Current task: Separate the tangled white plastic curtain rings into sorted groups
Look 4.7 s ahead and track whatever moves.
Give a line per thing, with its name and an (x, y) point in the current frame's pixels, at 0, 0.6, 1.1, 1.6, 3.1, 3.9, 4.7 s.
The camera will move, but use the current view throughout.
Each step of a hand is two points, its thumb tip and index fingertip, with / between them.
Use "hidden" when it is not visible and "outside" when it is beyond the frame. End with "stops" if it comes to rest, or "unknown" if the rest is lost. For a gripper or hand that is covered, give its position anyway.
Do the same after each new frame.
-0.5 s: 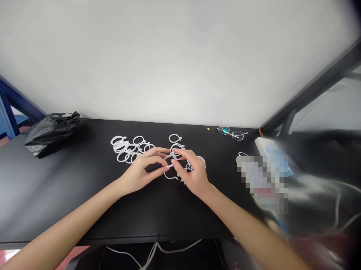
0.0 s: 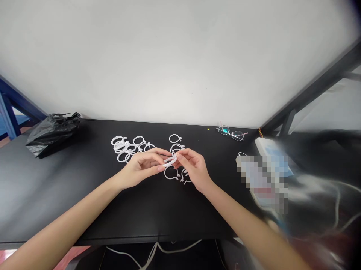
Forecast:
white plastic curtain ring: (170, 160) (165, 157) (163, 159) (163, 157) hidden (152, 149) (152, 149)
white plastic curtain ring: (171, 173) (171, 173) (171, 173) (171, 173) (166, 167) (160, 161) (157, 169)
left hand: (164, 167)/(164, 169) (166, 162)/(167, 154) (165, 162)/(166, 157) (164, 160)/(165, 154) (157, 158)/(161, 150) (160, 165)/(153, 168) (165, 169)/(162, 171)
right hand: (176, 155)/(175, 157) (173, 161)/(173, 161) (173, 161)/(174, 162) (172, 161)/(172, 157) (165, 173)/(164, 177) (167, 169)/(166, 165) (166, 173)/(174, 183)

